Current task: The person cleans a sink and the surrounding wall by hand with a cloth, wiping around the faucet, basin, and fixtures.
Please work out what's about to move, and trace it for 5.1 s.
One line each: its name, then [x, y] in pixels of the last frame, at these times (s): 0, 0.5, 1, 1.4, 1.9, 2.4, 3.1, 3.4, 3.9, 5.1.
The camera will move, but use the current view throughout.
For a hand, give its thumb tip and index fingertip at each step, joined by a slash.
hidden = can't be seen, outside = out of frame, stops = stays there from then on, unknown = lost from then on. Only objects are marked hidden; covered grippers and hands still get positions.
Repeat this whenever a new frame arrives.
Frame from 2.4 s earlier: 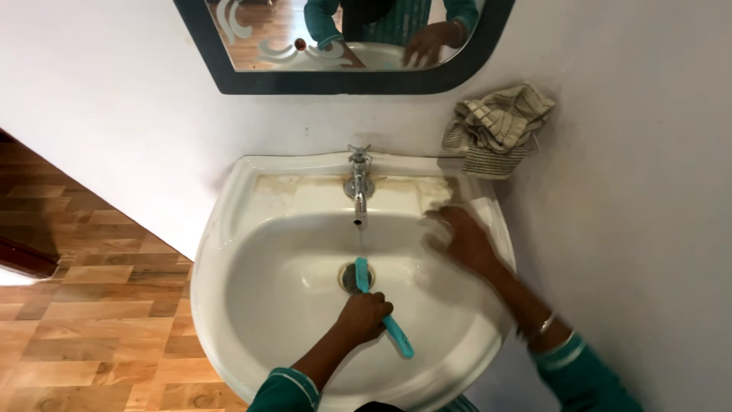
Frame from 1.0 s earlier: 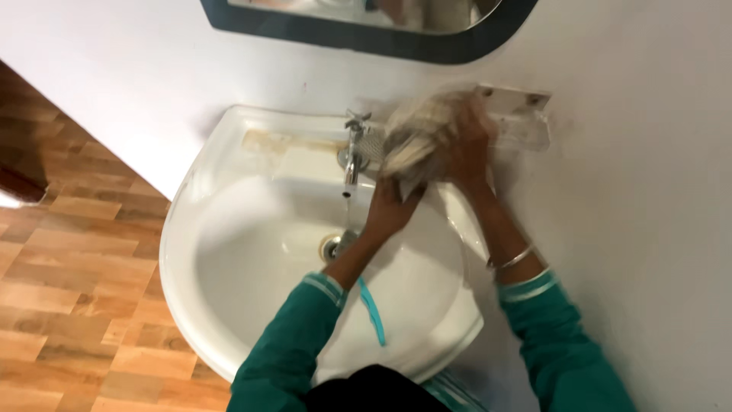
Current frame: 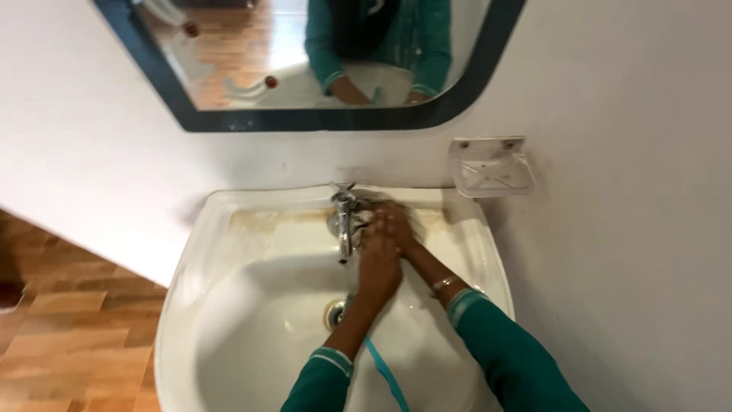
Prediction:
striped beige cloth: [375, 217] [432, 207] [375, 204] [440, 206] [440, 222] [447, 225] [453, 220] [442, 212] [458, 218] [450, 206]
left hand: [397, 248]/[386, 220] [440, 234]/[422, 205] [395, 240]/[363, 214] [466, 234]/[451, 195] [471, 255]/[459, 213] [471, 267]/[472, 235] [484, 270]/[480, 231] [476, 234]/[465, 199] [485, 262]/[475, 227] [458, 243]/[437, 210]
right hand: [365, 222]/[367, 206] [424, 231]/[427, 206] [361, 213]/[353, 206] [446, 201]/[449, 186] [452, 220]/[457, 202] [462, 238]/[465, 219] [464, 234]/[465, 215] [453, 204]/[456, 194] [466, 233]/[468, 214] [433, 212]/[425, 197]

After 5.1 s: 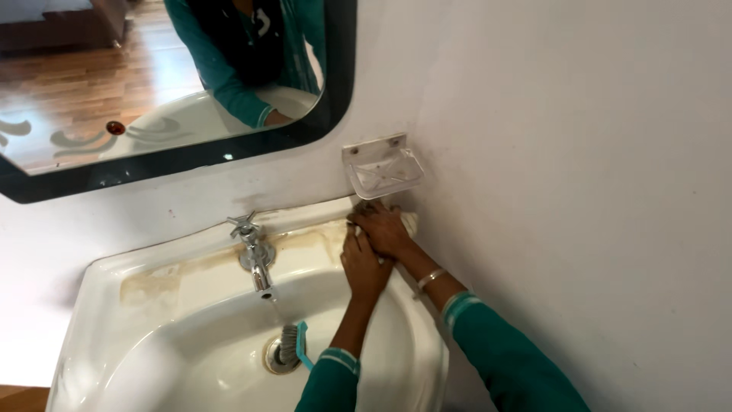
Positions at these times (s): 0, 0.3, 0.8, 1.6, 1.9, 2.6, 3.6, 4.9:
striped beige cloth: [380, 220] [376, 223] [398, 236] [383, 234] [401, 257] outside outside [96, 366]
left hand: [394, 255]/[365, 228] [390, 262]/[366, 234] [400, 287]/[382, 254] [398, 281]/[373, 248] [420, 321]/[394, 281] outside outside [73, 363]/[71, 357]
right hand: [362, 230]/[352, 218] [366, 242]/[360, 228] [379, 262]/[375, 240] [374, 254]/[367, 239] [393, 289]/[385, 269] outside outside [61, 381]/[49, 367]

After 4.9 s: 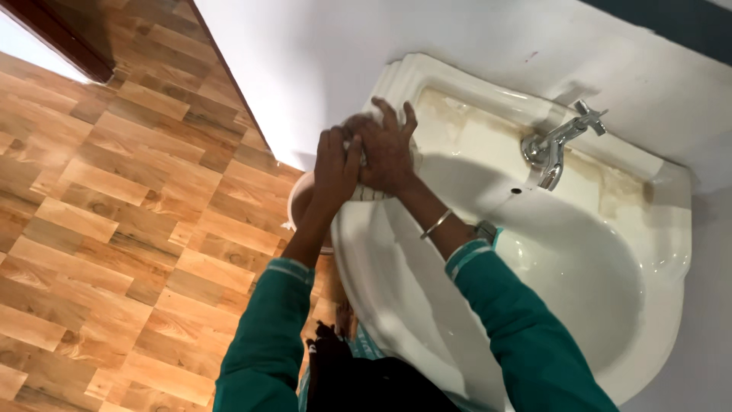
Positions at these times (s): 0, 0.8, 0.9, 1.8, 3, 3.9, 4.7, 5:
striped beige cloth: [368, 154] [395, 88] [394, 85] [389, 156] [481, 127] [431, 122] [497, 138] [494, 149]
left hand: [357, 141]/[349, 134] [413, 136]/[395, 80] [415, 135]/[392, 75] [371, 175]/[360, 160] [478, 145]/[473, 115] [425, 136]/[432, 113] [500, 164]/[500, 130] [492, 173]/[496, 128]
right hand: [348, 149]/[346, 132] [394, 76]/[403, 60] [398, 77]/[403, 59] [366, 176]/[362, 154] [485, 168]/[488, 126] [424, 139]/[437, 108] [497, 141]/[494, 134] [486, 161]/[500, 144]

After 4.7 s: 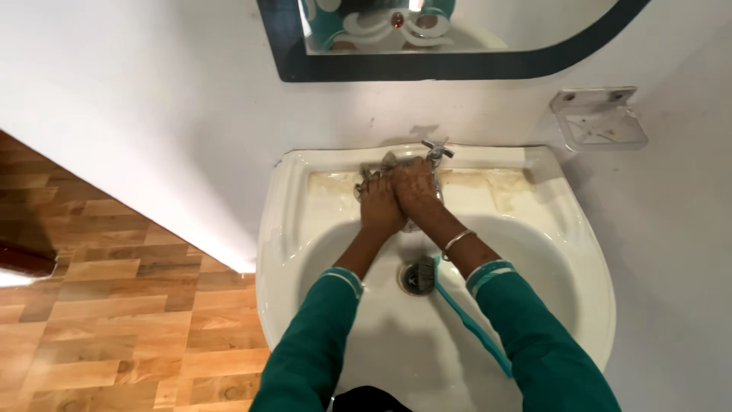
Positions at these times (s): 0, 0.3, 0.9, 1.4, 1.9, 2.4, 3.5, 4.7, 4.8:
striped beige cloth: [395, 177] [397, 186] [344, 194] [375, 193] [453, 204] [454, 166] [470, 178] [454, 155] [448, 153]
left hand: [408, 196]/[394, 169] [404, 207]/[391, 170] [353, 222]/[324, 190] [361, 225]/[352, 199] [431, 247]/[430, 217] [513, 255]/[492, 218] [492, 220]/[478, 187] [491, 206]/[474, 166] [485, 207]/[464, 166]
right hand: [395, 180]/[391, 175] [395, 199]/[402, 179] [331, 206]/[318, 185] [365, 224]/[348, 200] [450, 231]/[434, 205] [440, 192]/[433, 167] [454, 192]/[451, 163] [446, 161]/[445, 137] [432, 167]/[429, 141]

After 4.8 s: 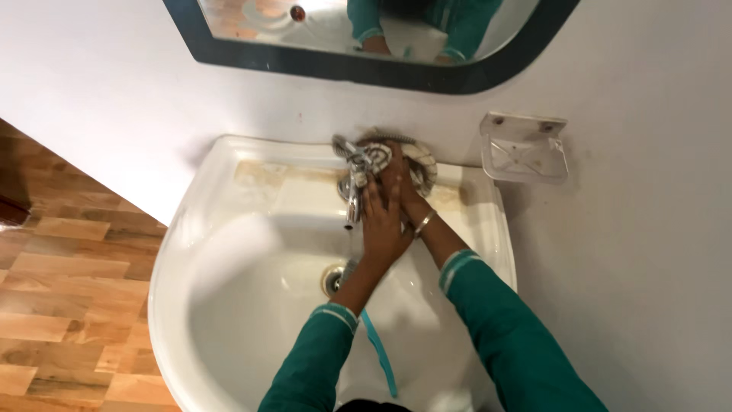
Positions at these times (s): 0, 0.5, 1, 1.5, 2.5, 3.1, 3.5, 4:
striped beige cloth: [387, 161] [434, 173] [480, 216] [440, 202] [453, 203] [490, 330] [481, 251] [477, 199]
left hand: [415, 221]/[395, 178] [447, 230]/[441, 185] [474, 265]/[472, 216] [442, 239]/[443, 207] [454, 239]/[441, 202] [492, 396]/[515, 359] [503, 309]/[504, 250] [488, 220]/[483, 175]
right hand: [372, 173]/[373, 146] [426, 192]/[418, 174] [456, 232]/[456, 224] [412, 215]/[409, 197] [441, 220]/[443, 192] [479, 354]/[498, 319] [483, 254]/[499, 229] [481, 191]/[482, 172]

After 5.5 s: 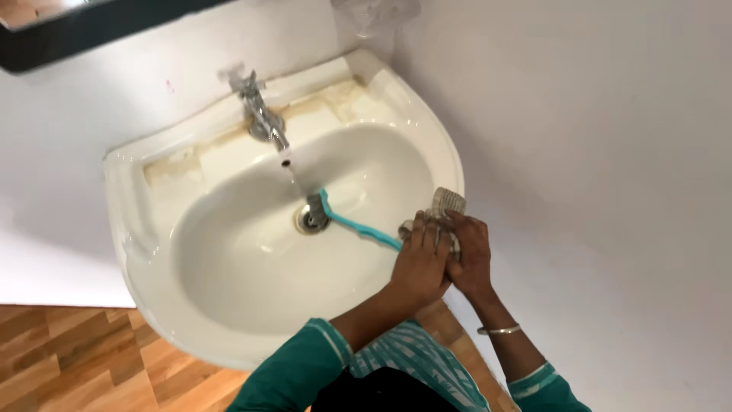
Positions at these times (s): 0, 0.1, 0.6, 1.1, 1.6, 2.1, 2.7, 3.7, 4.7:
striped beige cloth: [439, 217] [430, 234] [330, 313] [287, 339] [330, 330] [195, 283] [159, 191] [170, 188] [197, 317]
left hand: [449, 268]/[441, 227] [434, 290]/[432, 250] [312, 360]/[308, 328] [293, 385]/[265, 356] [331, 367]/[305, 319] [178, 302]/[149, 284] [133, 211]/[118, 203] [154, 232]/[145, 216] [297, 343]/[293, 325]
right hand: [447, 246]/[443, 220] [437, 270]/[430, 241] [317, 375]/[287, 337] [287, 395]/[243, 372] [313, 369]/[278, 339] [182, 313]/[129, 293] [125, 207]/[105, 189] [141, 211]/[133, 205] [217, 333]/[191, 319]

